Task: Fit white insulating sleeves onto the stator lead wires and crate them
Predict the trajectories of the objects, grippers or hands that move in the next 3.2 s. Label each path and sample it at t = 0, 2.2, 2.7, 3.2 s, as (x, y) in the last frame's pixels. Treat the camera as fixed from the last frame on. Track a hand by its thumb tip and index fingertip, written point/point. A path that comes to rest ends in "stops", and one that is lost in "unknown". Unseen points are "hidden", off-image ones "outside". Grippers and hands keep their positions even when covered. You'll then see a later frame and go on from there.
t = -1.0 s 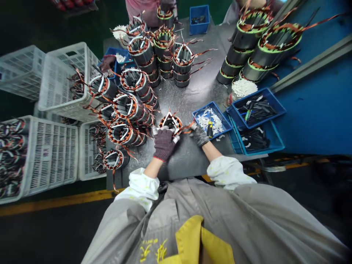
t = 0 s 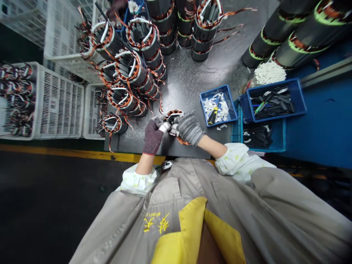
left hand: (167, 122)/(162, 117) (199, 117)/(196, 118) (180, 115)/(181, 110) (179, 117)/(180, 113)
right hand: (169, 132)/(172, 130) (248, 136)/(247, 137) unknown

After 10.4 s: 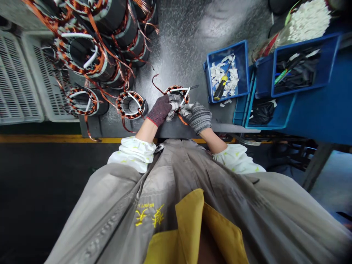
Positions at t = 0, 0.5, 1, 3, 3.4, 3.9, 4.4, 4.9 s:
copper-wound stator with lead wires: (178, 100) (178, 101) (178, 99) (171, 103) (164, 99) (163, 107) (162, 84) (180, 52)
right hand: (180, 111)/(184, 108) (180, 110)/(183, 111) (192, 121)/(195, 122) unknown

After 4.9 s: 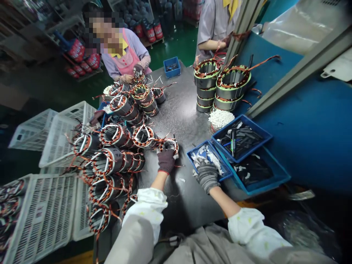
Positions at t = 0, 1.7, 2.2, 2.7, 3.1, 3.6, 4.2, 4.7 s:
copper-wound stator with lead wires: (168, 149) (193, 86) stops
copper-wound stator with lead wires: (159, 95) (159, 95) (158, 97) (165, 119) (172, 142) (178, 177) (178, 190) (182, 189)
left hand: (176, 156)/(174, 152) (161, 172)/(160, 165) (161, 174)/(160, 166) (161, 169)/(159, 163) (179, 154)/(174, 144) (177, 190)/(179, 182) (182, 182)/(182, 174) (181, 183)/(179, 179)
right hand: (194, 171)/(193, 163) (173, 99)/(175, 98) (155, 99)/(156, 99) unknown

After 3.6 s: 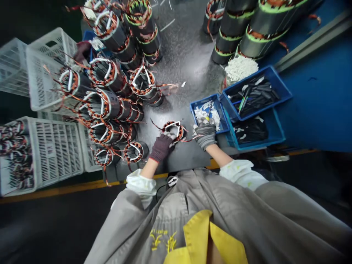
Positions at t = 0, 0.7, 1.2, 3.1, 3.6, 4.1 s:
copper-wound stator with lead wires: (174, 132) (172, 141) (177, 140) (177, 150) (176, 148) (173, 148)
left hand: (171, 143)/(174, 137) (177, 136)/(178, 130) (176, 136)/(175, 134) (177, 145)/(175, 140) (178, 138)/(173, 134) (150, 160)/(149, 154)
right hand: (193, 131)/(191, 127) (217, 139)/(214, 135) (239, 130)/(239, 127) (181, 134)/(183, 136) unknown

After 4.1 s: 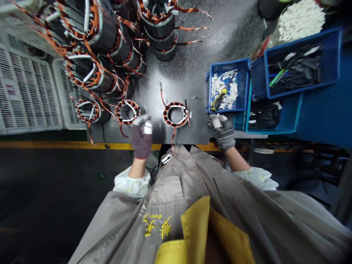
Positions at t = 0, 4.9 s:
left hand: (147, 122)/(146, 116) (95, 131)/(93, 128)
right hand: (213, 118)/(209, 119) (90, 116)/(93, 115)

